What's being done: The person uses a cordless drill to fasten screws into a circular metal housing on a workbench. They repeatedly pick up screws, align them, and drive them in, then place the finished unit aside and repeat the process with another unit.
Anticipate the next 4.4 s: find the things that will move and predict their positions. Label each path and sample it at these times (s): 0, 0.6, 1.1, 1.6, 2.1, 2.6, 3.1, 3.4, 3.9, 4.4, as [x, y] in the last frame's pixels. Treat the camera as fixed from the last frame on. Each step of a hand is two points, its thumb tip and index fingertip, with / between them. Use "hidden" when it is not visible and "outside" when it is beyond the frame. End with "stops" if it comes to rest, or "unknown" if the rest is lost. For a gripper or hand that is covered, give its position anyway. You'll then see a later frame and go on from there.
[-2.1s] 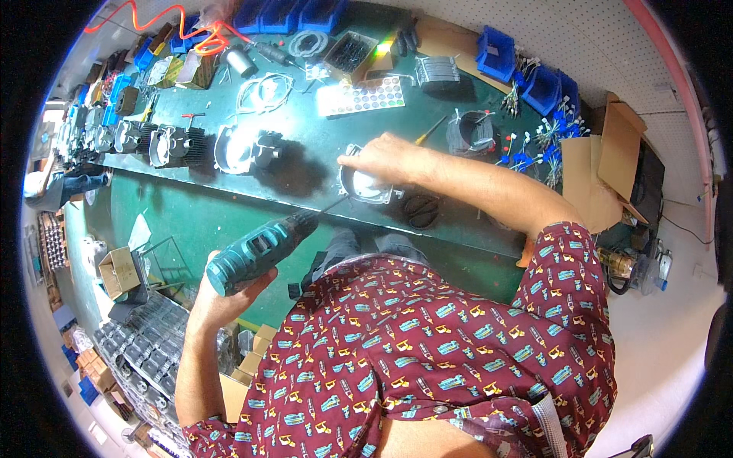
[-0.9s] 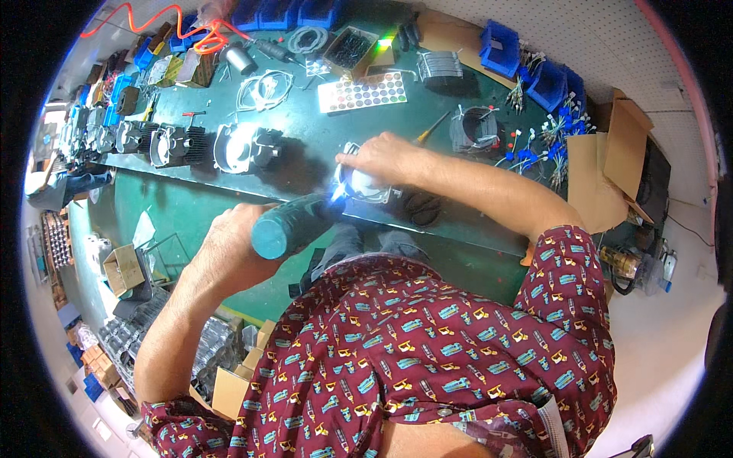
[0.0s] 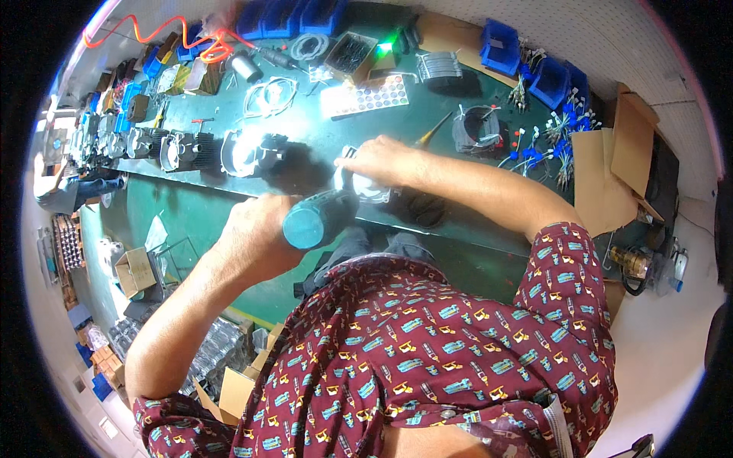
teal cordless drill: [320, 218] [255, 235] [259, 231] [261, 229] [258, 229] [251, 233] [277, 229] [276, 197] [283, 179] [259, 209]
small black screw: hidden hidden [366, 152] [360, 152] [358, 153] [349, 158] hidden hidden hidden hidden
left hand: [310, 239]/[301, 225] [276, 262]/[269, 240] [284, 255]/[280, 238] [286, 252]/[283, 237] [285, 253]/[281, 237] [276, 256]/[271, 237] [286, 251]/[281, 244] [280, 221]/[279, 204] [279, 205]/[282, 185] [276, 240]/[273, 215]
right hand: [372, 176]/[345, 162] [392, 137]/[382, 130] [384, 138]/[374, 137] [384, 136]/[368, 133] [384, 137]/[369, 136] [378, 134]/[365, 134] [387, 173]/[393, 147] [391, 171]/[390, 150] [386, 169]/[387, 148] [432, 173]/[431, 164]

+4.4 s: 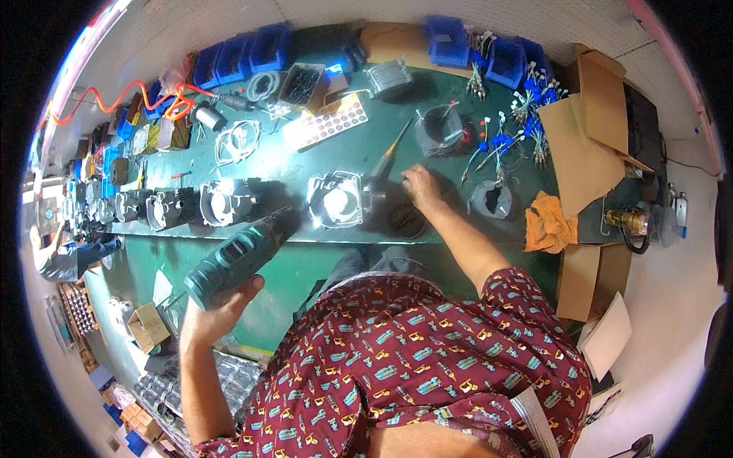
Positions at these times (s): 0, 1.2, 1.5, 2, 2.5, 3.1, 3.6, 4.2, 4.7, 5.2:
teal cordless drill: [237, 259] [257, 268] [250, 279] [278, 270] [317, 241] [282, 236] [332, 135] [279, 146] stops
left hand: [258, 283]/[251, 261] [279, 293]/[276, 278] [272, 305]/[266, 285] [294, 290]/[291, 270] [313, 265]/[301, 249] [300, 268]/[300, 238] [317, 155]/[323, 135] [292, 119]/[292, 110] [251, 98]/[234, 111] [251, 97]/[236, 108]
right hand: [406, 182]/[403, 174] [378, 192]/[371, 186] [370, 195]/[363, 190] [358, 184]/[354, 172] [358, 183]/[349, 173] [349, 189]/[339, 175] [350, 185]/[342, 174] [375, 194]/[377, 176] [377, 204]/[392, 187] [378, 207]/[396, 188]

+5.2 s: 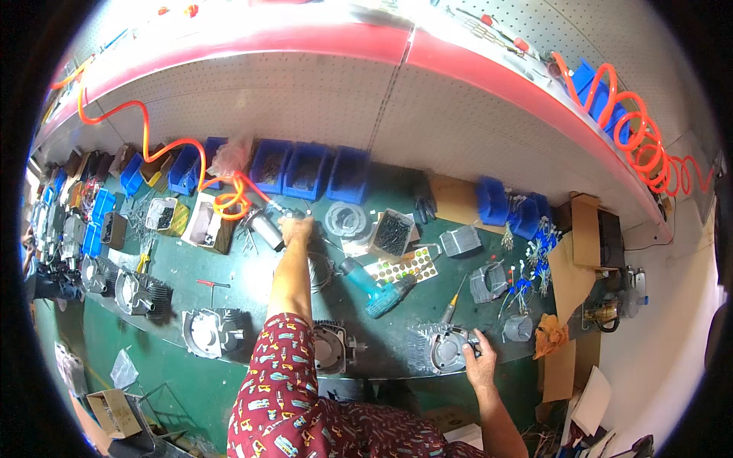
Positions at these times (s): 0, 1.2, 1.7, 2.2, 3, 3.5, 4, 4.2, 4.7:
black pneumatic screwdriver with orange hose: [294, 216] [284, 233] [446, 354] [444, 351] [461, 355] [477, 340] [463, 343] [426, 347] [412, 351]
left hand: [309, 217]/[285, 222] [287, 217]/[291, 204] [457, 342]/[453, 328] [459, 342]/[456, 335] [474, 353]/[476, 339] [482, 345]/[483, 337] [474, 345]/[476, 331] [443, 338]/[439, 323] [430, 340]/[430, 330]
right hand: [465, 346]/[475, 330] [466, 328]/[461, 318] [459, 327]/[449, 318] [451, 322]/[439, 313] [447, 320]/[434, 313] [431, 311]/[420, 304] [431, 308]/[421, 302] [439, 312]/[429, 304] [447, 315]/[435, 307]

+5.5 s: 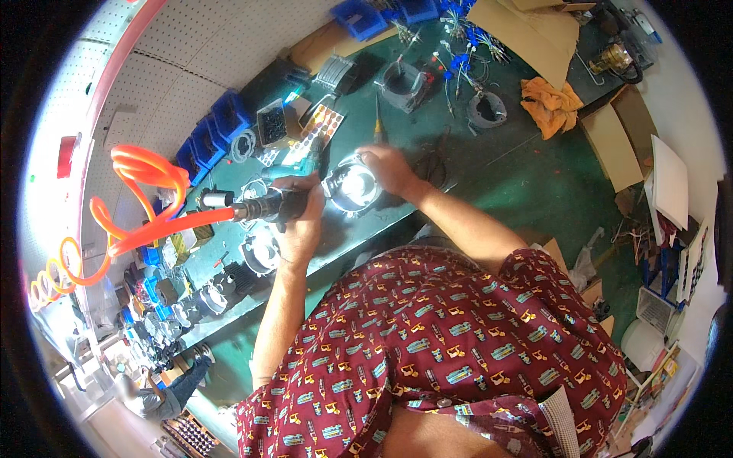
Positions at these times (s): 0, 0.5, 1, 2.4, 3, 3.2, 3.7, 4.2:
black pneumatic screwdriver with orange hose: [284, 205] [258, 212] [261, 204] [279, 163] [275, 242] [274, 242] [292, 234] [284, 249]
left hand: [317, 188]/[307, 184] [287, 187]/[274, 178] [289, 177]/[275, 172] [317, 149]/[308, 148] [306, 217]/[289, 210] [309, 216]/[291, 211] [328, 214]/[312, 198] [319, 219]/[300, 208]

